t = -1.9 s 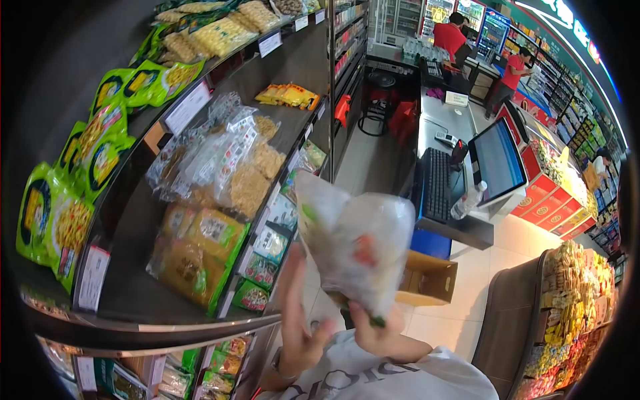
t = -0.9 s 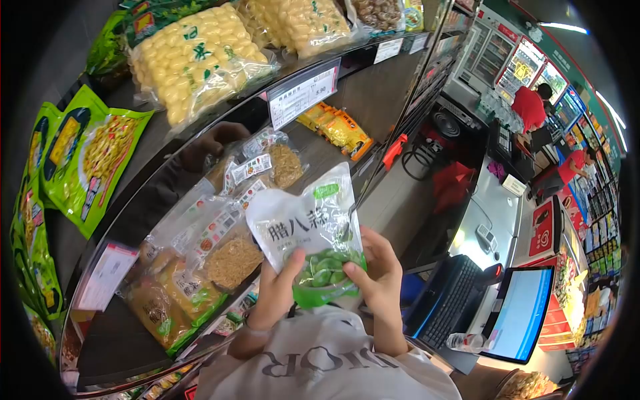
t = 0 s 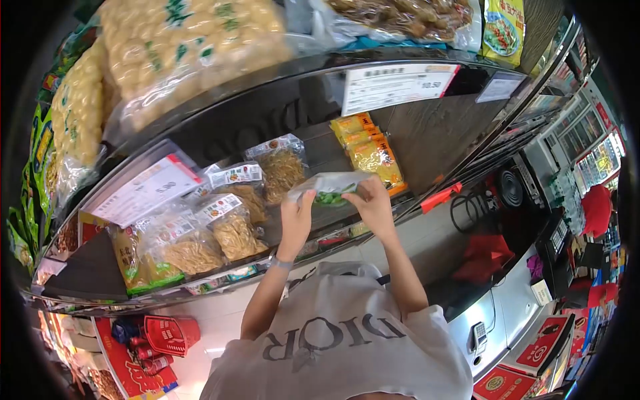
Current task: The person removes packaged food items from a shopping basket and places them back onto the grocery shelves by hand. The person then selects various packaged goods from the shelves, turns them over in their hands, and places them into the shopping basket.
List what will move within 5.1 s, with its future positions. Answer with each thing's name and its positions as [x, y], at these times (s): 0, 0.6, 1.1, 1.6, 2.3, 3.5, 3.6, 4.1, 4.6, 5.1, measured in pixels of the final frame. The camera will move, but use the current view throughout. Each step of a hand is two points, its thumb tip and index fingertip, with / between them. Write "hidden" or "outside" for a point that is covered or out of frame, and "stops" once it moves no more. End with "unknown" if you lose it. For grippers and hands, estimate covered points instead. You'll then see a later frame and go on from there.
white and green garlic pouch: [331, 188] [346, 194] stops
left hand: [313, 189]/[315, 187] [335, 198]/[334, 196] [340, 204]/[330, 193] [247, 251]/[238, 242] [140, 383]/[141, 385] [107, 396]/[108, 397] [104, 394]/[104, 395] [91, 377]/[92, 378] [107, 358]/[107, 358] [145, 343]/[147, 341]
right hand: [347, 196]/[355, 179] [363, 203]/[369, 185] [369, 206]/[380, 180] [287, 258]/[299, 256] [138, 358]/[139, 356] [102, 377]/[105, 378] [99, 374]/[102, 376] unknown

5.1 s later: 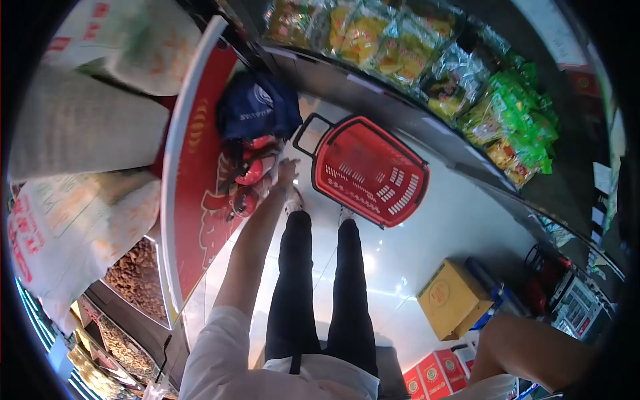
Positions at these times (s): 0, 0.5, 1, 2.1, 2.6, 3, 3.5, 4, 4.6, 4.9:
red shopping basket: [370, 171] [373, 172] [377, 188] [431, 230] [437, 231] [466, 275] [507, 288] [520, 286] [531, 285] [528, 286]
left hand: [291, 159]/[292, 156] [323, 172]/[323, 167] [367, 222]/[366, 223] [475, 275]/[465, 261] [486, 282]/[484, 271] [486, 321]/[483, 313] [488, 321]/[487, 313] [502, 317]/[502, 309] [515, 314]/[515, 308] [516, 309]/[515, 304]

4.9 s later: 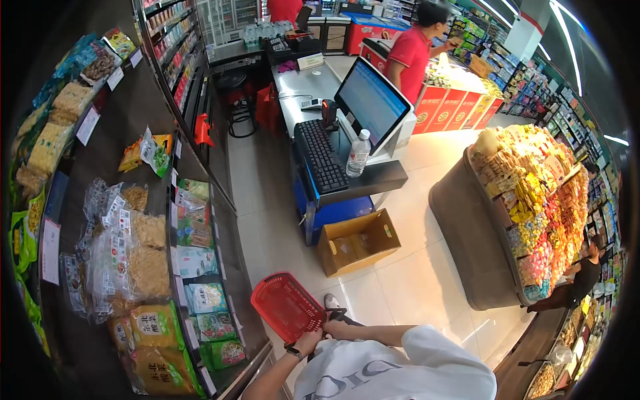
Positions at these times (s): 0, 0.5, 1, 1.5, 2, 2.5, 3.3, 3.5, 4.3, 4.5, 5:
red shopping basket: [288, 307] [279, 286] [256, 240] [250, 232] [244, 220] stops
teal peanut packet: [88, 60] [88, 60] [88, 60] [88, 60] [88, 60] [91, 55] [97, 35] [105, 58] [109, 105] [114, 116] [133, 114]
left hand: [323, 333]/[318, 331] [292, 317]/[289, 310] [255, 273]/[254, 266] [249, 290]/[250, 290] [247, 281]/[241, 278] [106, 71]/[99, 63] [105, 59]/[86, 51] [110, 71]/[85, 94] [111, 123]/[113, 131] [104, 149]/[110, 140] [129, 146]/[112, 165]
right hand: [327, 332]/[328, 330] [299, 318]/[296, 309] [254, 276]/[258, 267] [257, 283]/[253, 284] [163, 115]/[154, 115] [106, 70]/[116, 45] [112, 54]/[120, 35] [141, 82]/[140, 52] [154, 134]/[131, 124] [160, 109]/[158, 80] [160, 132]/[161, 115]

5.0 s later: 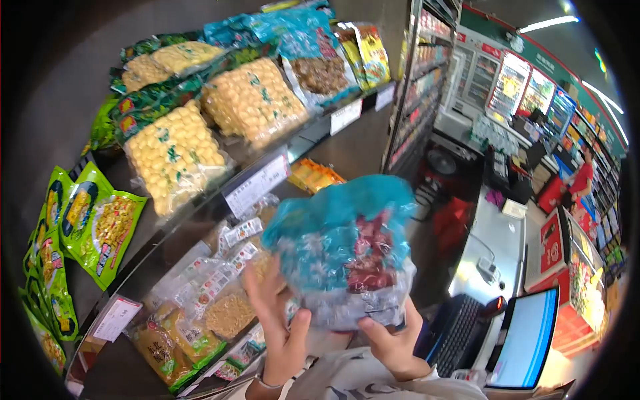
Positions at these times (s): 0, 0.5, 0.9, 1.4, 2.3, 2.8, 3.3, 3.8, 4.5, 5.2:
teal peanut packet: [343, 253] [323, 286] [365, 275] [362, 284] stops
yellow soybean paste pouch: [372, 54] [372, 54] [372, 54] [372, 54] [372, 54] [372, 54] [372, 51] [397, 57] [339, 213] [282, 229]
left hand: [306, 314]/[266, 269] [306, 317]/[308, 287] [354, 286]/[348, 279] [356, 285]/[349, 284] [373, 222]/[381, 220] [396, 107]/[393, 101] [390, 72]/[385, 62] [394, 64]/[396, 51] [322, 254]/[321, 228] [293, 293]/[271, 246]
right hand: [358, 322]/[377, 281] [366, 361]/[374, 337] [374, 296]/[380, 278] [363, 295]/[368, 292] [415, 226]/[419, 217] [413, 120]/[418, 101] [394, 87]/[399, 71] [409, 87]/[419, 66] [360, 249]/[353, 222] [334, 343]/[323, 286]

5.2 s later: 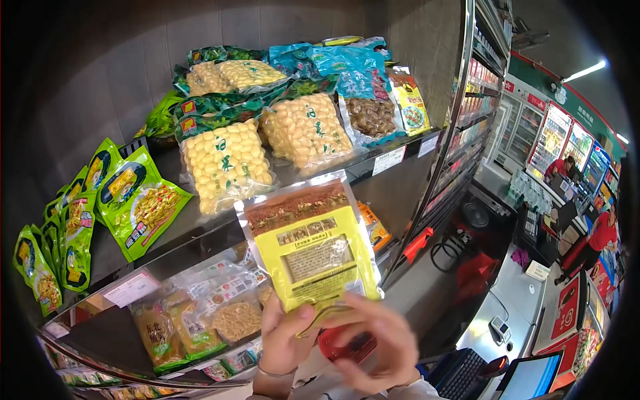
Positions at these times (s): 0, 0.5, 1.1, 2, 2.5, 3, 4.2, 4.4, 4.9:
yellow soybean paste pouch: [312, 252] [308, 264] [291, 278] [308, 306] [361, 331] [394, 302] hidden hidden hidden
teal peanut packet: [365, 98] [365, 98] [365, 98] [365, 98] [365, 98] [365, 98] [361, 90] [371, 88] [399, 192]
left hand: [308, 310]/[298, 265] [298, 324]/[290, 277] [295, 359]/[261, 283] [298, 331]/[292, 311] [360, 336]/[358, 327] [378, 295]/[381, 287] [383, 116]/[357, 92] [389, 114]/[364, 79] [390, 253]/[364, 216]
right hand: [332, 362]/[337, 308] [336, 324]/[342, 286] [298, 338]/[297, 317] [323, 348]/[337, 328] [360, 346]/[365, 345] [404, 298]/[411, 294] [386, 121]/[408, 96] [403, 112]/[415, 102] [437, 247]/[454, 207]

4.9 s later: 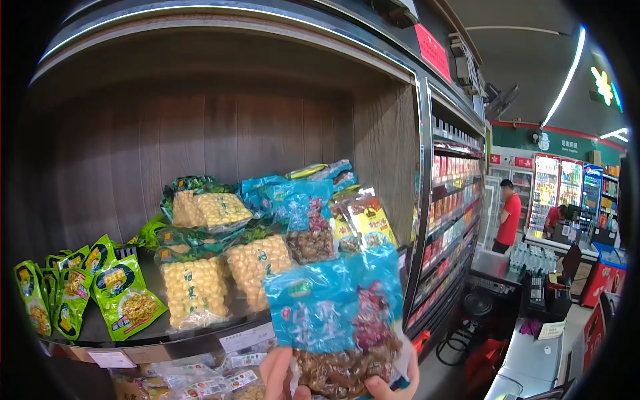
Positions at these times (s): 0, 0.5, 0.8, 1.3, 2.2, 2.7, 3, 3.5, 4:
teal peanut packet: [340, 325] [326, 376] [244, 382] outside [258, 393] outside outside outside outside
left hand: [304, 382]/[288, 351] outside/[275, 390] outside/[262, 393] outside outside outside outside outside outside
right hand: [367, 375]/[397, 333] outside/[347, 397] outside outside outside outside outside outside outside

